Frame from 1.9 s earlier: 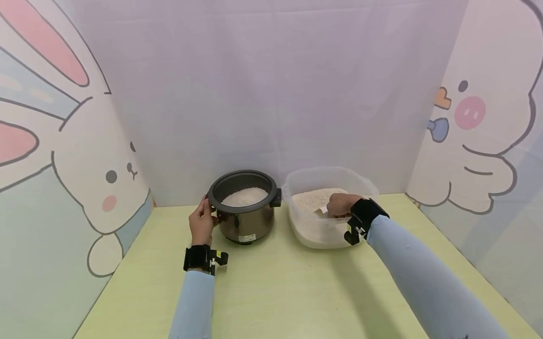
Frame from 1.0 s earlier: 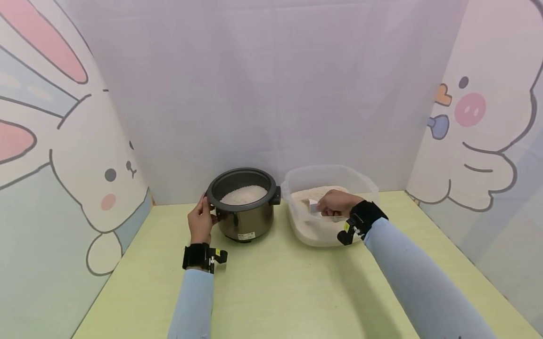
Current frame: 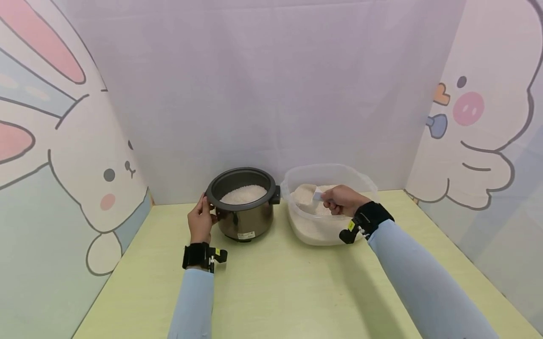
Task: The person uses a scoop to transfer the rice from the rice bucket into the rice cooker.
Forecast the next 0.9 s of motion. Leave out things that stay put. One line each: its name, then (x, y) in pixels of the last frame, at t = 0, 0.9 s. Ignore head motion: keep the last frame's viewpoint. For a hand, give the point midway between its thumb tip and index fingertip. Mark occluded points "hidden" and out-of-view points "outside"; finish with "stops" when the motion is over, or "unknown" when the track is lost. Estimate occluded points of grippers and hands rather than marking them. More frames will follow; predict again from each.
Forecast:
white plastic measuring scoop: (308, 197) (316, 169)
right hand: (324, 197) (329, 171)

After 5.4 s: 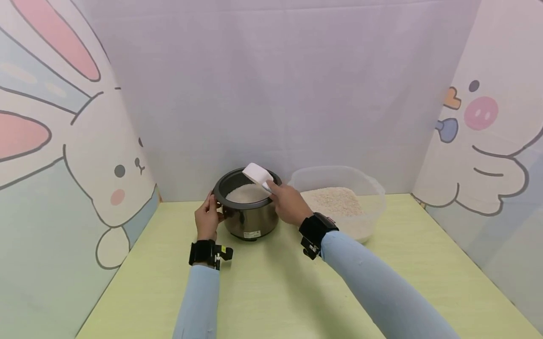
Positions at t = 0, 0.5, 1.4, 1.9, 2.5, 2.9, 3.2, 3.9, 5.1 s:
white plastic measuring scoop: (258, 175) (264, 171) (331, 177) (332, 190) (322, 202) (320, 204) (318, 205) (315, 206) (314, 197)
right hand: (272, 189) (280, 186) (338, 195) (340, 204) (337, 208) (333, 207) (332, 210) (323, 210) (331, 199)

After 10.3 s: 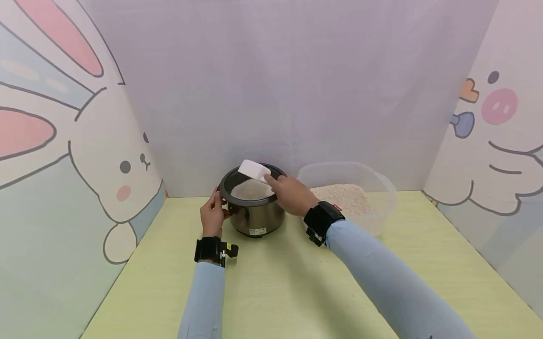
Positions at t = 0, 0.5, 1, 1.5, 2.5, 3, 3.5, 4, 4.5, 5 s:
white plastic measuring scoop: hidden (276, 162) (324, 166) (347, 177) (348, 197) (338, 201) (325, 206) (321, 205) (321, 201) (318, 199)

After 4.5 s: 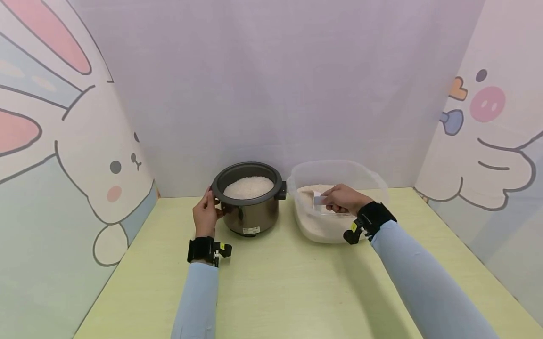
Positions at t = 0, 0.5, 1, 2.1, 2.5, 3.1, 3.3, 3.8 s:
white plastic measuring scoop: (315, 200) (313, 197) (314, 191) (310, 159) (286, 154) (274, 155) stops
right hand: (323, 200) (327, 197) (332, 191) (324, 164) (297, 163) (284, 165) stops

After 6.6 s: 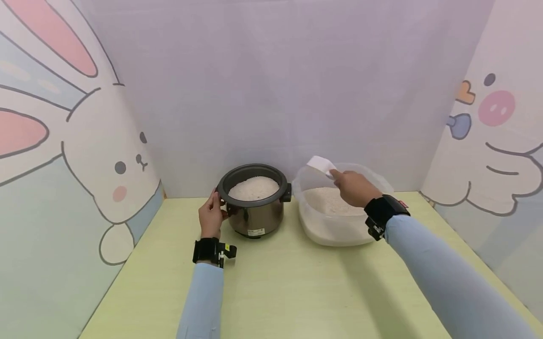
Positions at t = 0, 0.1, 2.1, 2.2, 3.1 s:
white plastic measuring scoop: hidden (327, 171) hidden (330, 210) (320, 202)

